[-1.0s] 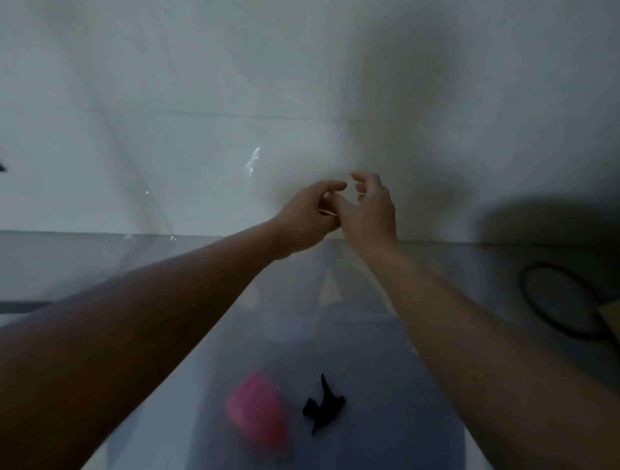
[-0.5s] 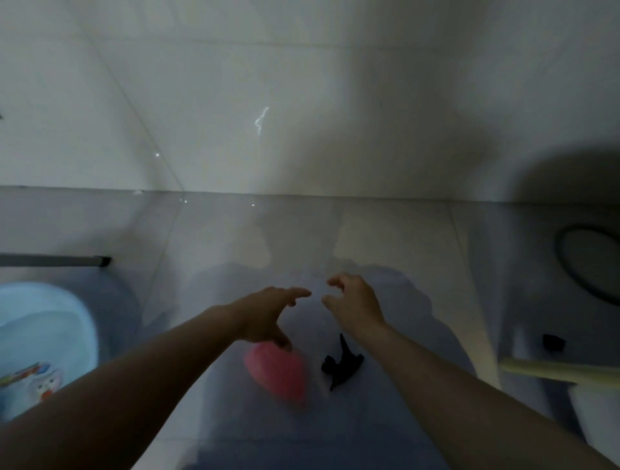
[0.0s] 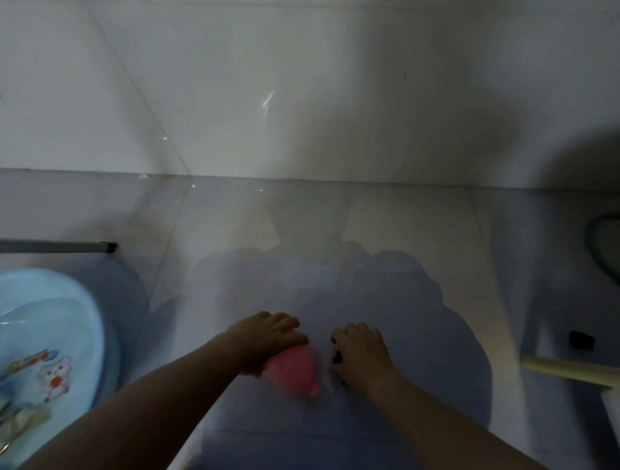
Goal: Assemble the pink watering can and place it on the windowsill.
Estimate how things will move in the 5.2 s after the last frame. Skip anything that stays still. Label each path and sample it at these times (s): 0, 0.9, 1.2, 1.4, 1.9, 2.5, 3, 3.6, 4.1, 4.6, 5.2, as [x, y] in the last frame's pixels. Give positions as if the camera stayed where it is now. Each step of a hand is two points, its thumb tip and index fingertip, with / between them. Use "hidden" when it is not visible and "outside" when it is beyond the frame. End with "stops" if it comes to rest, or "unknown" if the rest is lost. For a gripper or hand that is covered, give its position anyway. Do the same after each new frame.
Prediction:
pink spray bottle body: [289, 367] [286, 312] [308, 299] [311, 273] [318, 233] [329, 206] [347, 187] [360, 169] [380, 179] [442, 132] hidden
black trigger spray head: [339, 362] [373, 307] [366, 278] [371, 256] [381, 203] [395, 163] [418, 184] [425, 176] [447, 157] [508, 18] hidden
left hand: [261, 371]/[307, 330] [270, 339]/[284, 282] [302, 323]/[296, 275] [298, 252]/[298, 263] [299, 230]/[306, 218] [315, 230]/[317, 207] [333, 235]/[324, 167] [339, 213]/[332, 148] [343, 230]/[347, 163] [420, 172]/[399, 143] outside
right hand: [339, 354]/[338, 340] [367, 321]/[357, 306] [360, 304]/[355, 297] [358, 283]/[354, 269] [365, 232]/[356, 209] [405, 163]/[431, 144] [403, 184]/[401, 192] [414, 175]/[408, 184] [438, 160]/[439, 174] [486, 58]/[493, 55] unknown

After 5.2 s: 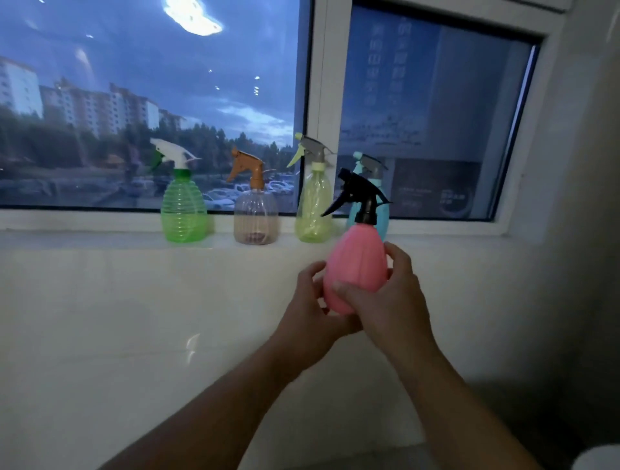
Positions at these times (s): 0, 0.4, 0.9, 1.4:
pink spray bottle body: [356, 268] [417, 211] [425, 214] [419, 211]
black trigger spray head: [358, 193] [418, 150] [424, 170] [419, 170]
left hand: [369, 319]/[334, 259] [407, 262]/[403, 215] [424, 252]/[420, 222] [420, 246]/[416, 226]
right hand: [332, 282]/[388, 238] [394, 227]/[442, 190] [410, 228]/[438, 198] [405, 227]/[432, 201]

